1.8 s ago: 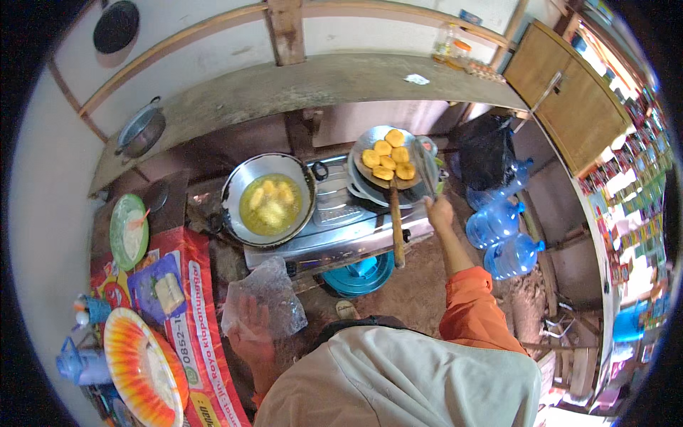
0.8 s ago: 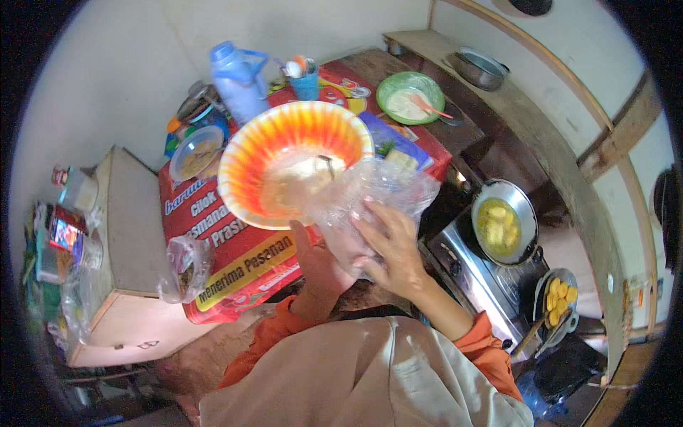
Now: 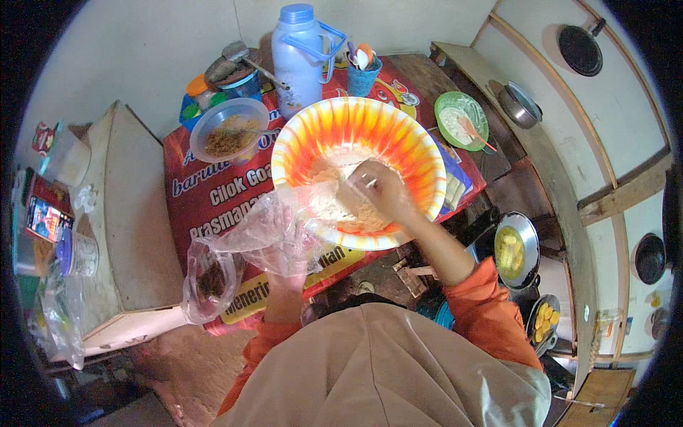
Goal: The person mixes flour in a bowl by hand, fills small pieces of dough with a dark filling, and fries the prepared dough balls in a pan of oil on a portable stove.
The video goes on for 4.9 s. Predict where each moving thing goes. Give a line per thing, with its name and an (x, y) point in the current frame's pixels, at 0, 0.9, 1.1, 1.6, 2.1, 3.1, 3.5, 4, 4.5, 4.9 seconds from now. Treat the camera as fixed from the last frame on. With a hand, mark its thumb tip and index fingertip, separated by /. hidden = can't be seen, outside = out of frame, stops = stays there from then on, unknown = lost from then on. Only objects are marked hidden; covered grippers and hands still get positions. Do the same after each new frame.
clear plastic sheet: (280, 226) (268, 231) (263, 229) (255, 227) (312, 188) (319, 201) (300, 204) (295, 213) (306, 205) (319, 205)
metal spoon: (368, 184) (351, 203) (357, 207) (373, 216) (339, 180) (372, 192) (380, 195) stops
piece of white dough: hidden hidden hidden hidden (325, 191) (319, 205) (317, 201) (316, 199) (315, 197) (332, 200)
left hand: (258, 232)/(276, 209) (269, 228)/(272, 208) (249, 234)/(251, 212) (240, 233)/(241, 209) (286, 190)/(309, 167) (291, 208)/(302, 180) (293, 210)/(306, 185) (287, 215)/(308, 178) (298, 200)/(308, 163) (300, 198)/(318, 168)
right hand: (354, 195)/(355, 190) (367, 208)/(368, 209) (366, 218)/(368, 219) (371, 221)/(373, 223) (372, 196)/(359, 181) (355, 176)/(345, 171) (330, 234)/(316, 213) (321, 226)/(312, 204) (341, 227)/(326, 205) (355, 192)/(337, 189)

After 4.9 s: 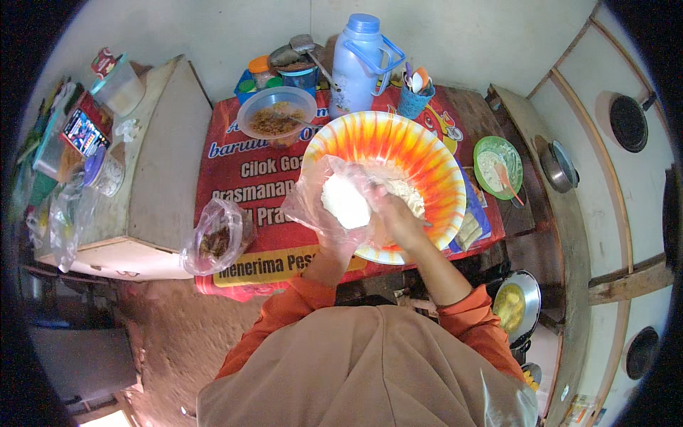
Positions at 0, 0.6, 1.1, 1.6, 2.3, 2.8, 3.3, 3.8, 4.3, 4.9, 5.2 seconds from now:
clear plastic sheet: (333, 203) (291, 226) (230, 240) (170, 280) (175, 313) (181, 308) (180, 310) (180, 308) (182, 306) (181, 306) (174, 301)
piece of white dough: (346, 202) hidden hidden (165, 302) (172, 314) (185, 305) (187, 307) (186, 305) (182, 310) (184, 306) (179, 302)
left hand: (317, 191)/(341, 169) (289, 216)/(311, 193) (225, 230)/(244, 205) (141, 304)/(151, 275) (156, 317)/(159, 292) (168, 309)/(177, 286) (173, 307)/(174, 285) (170, 306)/(174, 281) (163, 313)/(168, 287) (165, 310)/(169, 285) (158, 303)/(168, 276)
right hand: (368, 200)/(354, 194) (317, 247)/(305, 215) (246, 241)/(239, 223) (223, 203)/(220, 202) (238, 231)/(239, 221) (183, 301)/(181, 292) (182, 309)/(180, 303) (181, 308)/(176, 296) (234, 224)/(232, 222) (192, 285)/(193, 280) (182, 303)/(181, 297)

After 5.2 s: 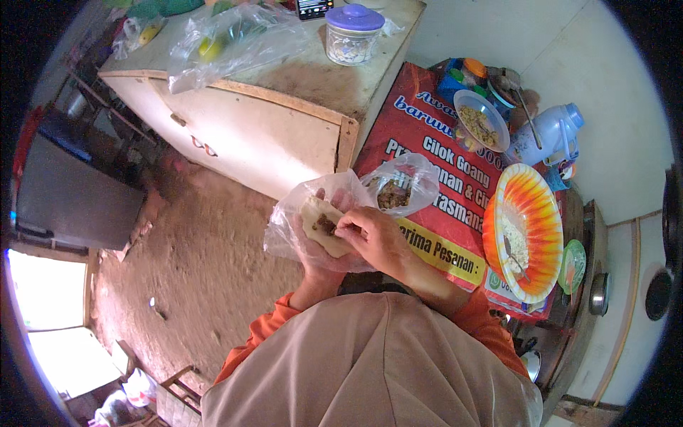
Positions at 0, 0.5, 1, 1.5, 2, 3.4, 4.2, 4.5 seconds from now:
clear plastic sheet: (318, 221) (388, 238) (463, 348) (482, 371) (496, 374) (454, 415) (458, 417) (453, 423)
piece of white dough: (326, 226) (391, 241) (465, 349) (481, 358) (493, 364) (457, 413) (461, 413) (454, 417)
pinch of dark filling: (324, 224) (386, 240) (464, 349) (482, 356) (495, 361) (458, 412) (459, 415) (454, 414)
left hand: (296, 212)/(323, 189) (356, 215)/(394, 206) (469, 329)/(485, 331) (490, 359)/(496, 353) (513, 348)/(514, 350) (474, 408)/(463, 421) stops
right hand: (340, 231)/(345, 224) (446, 240)/(420, 235) (472, 366)/(465, 343) (471, 395)/(484, 373) (487, 418)/(493, 392) outside (454, 426)/(463, 420) outside

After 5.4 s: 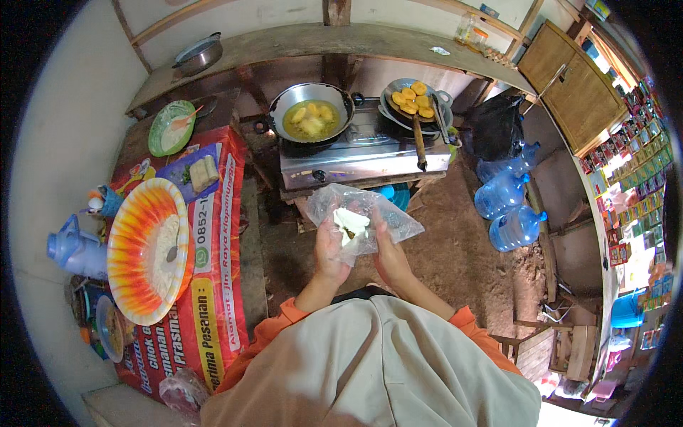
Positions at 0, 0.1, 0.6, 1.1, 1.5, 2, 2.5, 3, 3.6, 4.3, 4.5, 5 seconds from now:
clear plastic sheet: (361, 219) (355, 223) (354, 222) (349, 226) (339, 225) (346, 232) (360, 227) (365, 235) (367, 255) (334, 230) (337, 235) (341, 230)
piece of white dough: (351, 225) (347, 228) (358, 228) (336, 232) (334, 226) (340, 233) (355, 228) (348, 241) (346, 249) (332, 230) (329, 237) (330, 231)
left hand: (332, 221)/(344, 203) (331, 221)/(340, 200) (329, 228)/(340, 200) (316, 219)/(330, 205) (315, 224)/(331, 210) (320, 220)/(334, 201) (326, 226)/(342, 202) (324, 231)/(343, 213) (321, 234)/(345, 221) (313, 229)/(322, 204) (304, 230)/(317, 206) (311, 228)/(327, 207)
right hand: (382, 222)/(365, 212) (371, 233)/(364, 219) (395, 215)/(359, 207) (366, 220)/(343, 218) (352, 245)/(340, 245) (364, 227)/(360, 219) (399, 206)/(366, 201) (416, 175)/(421, 161) (359, 232)/(346, 227) (341, 243)/(346, 230) (364, 220)/(369, 219) (337, 248)/(331, 216)

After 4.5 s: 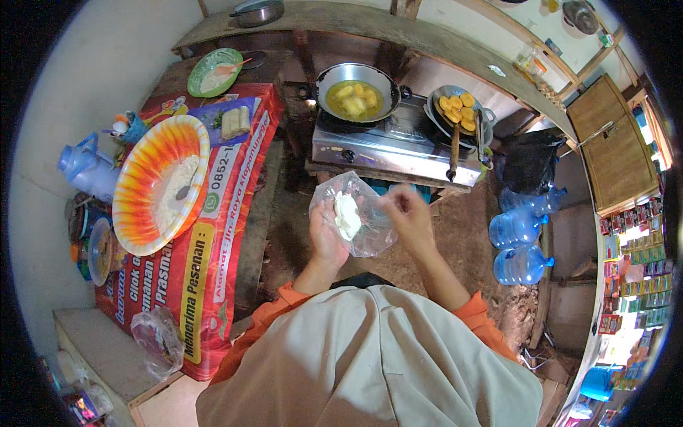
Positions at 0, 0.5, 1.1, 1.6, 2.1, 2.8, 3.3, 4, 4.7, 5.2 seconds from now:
clear plastic sheet: (354, 216) (359, 212) (373, 208) (379, 209) (391, 215) (413, 236) (403, 240) (430, 237) (417, 220) (300, 213)
piece of white dough: (346, 216) (348, 210) (365, 218) (368, 213) (382, 223) (410, 236) (416, 236) (425, 237) (407, 221) (293, 224)
left hand: (324, 201)/(343, 182) (331, 202)/(351, 186) (338, 205)/(360, 188) (344, 198)/(365, 185) (364, 204)/(389, 198) (390, 215)/(411, 213) (393, 216)/(411, 220) (409, 218)/(428, 217) (382, 211)/(403, 195) (267, 224)/(279, 200)
right hand: (385, 209)/(390, 210) (351, 228)/(354, 196) (411, 199)/(384, 184) (394, 236)/(379, 240) (424, 231)/(402, 228) (421, 237)/(411, 216) (400, 236)/(400, 227) (442, 234)/(432, 222) (440, 245)/(429, 212) (335, 161)/(333, 153)

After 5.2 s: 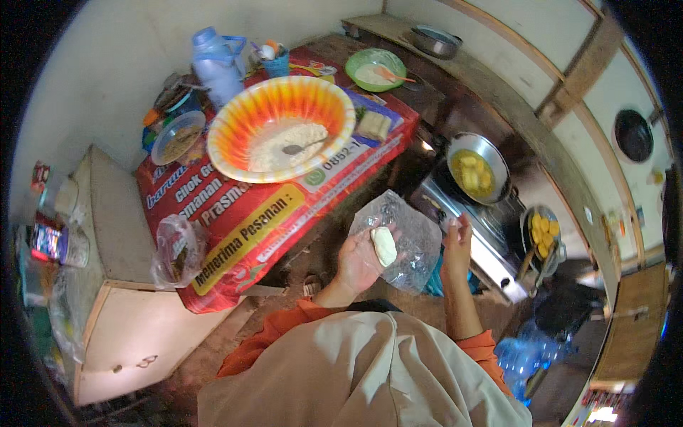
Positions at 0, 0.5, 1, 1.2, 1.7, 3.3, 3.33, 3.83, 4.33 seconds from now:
clear plastic sheet: (395, 241) (329, 219) (316, 220) (313, 220) (305, 218) (337, 199) (339, 199) (362, 200) (444, 259)
metal spoon: (302, 146) (302, 152) (299, 144) (295, 136) (293, 167) (333, 143) (331, 138) (294, 139) (294, 139)
piece of white dough: (383, 246) (321, 220) (305, 217) (300, 217) (293, 210) (322, 201) (323, 201) (354, 200) (426, 264)
left hand: (363, 231)/(383, 219) (302, 212)/(320, 199) (305, 214)/(311, 206) (297, 216)/(306, 204) (276, 208)/(295, 196) (299, 191)/(320, 177) (300, 191)/(321, 177) (332, 196)/(357, 188) (415, 248)/(436, 244)
right hand: (449, 219)/(448, 210) (312, 146)/(313, 145) (308, 140)/(311, 137) (298, 132)/(302, 132) (297, 162)/(302, 161) (335, 146)/(340, 147) (330, 142)/(336, 141) (350, 238)/(346, 213) (446, 267)/(429, 255)

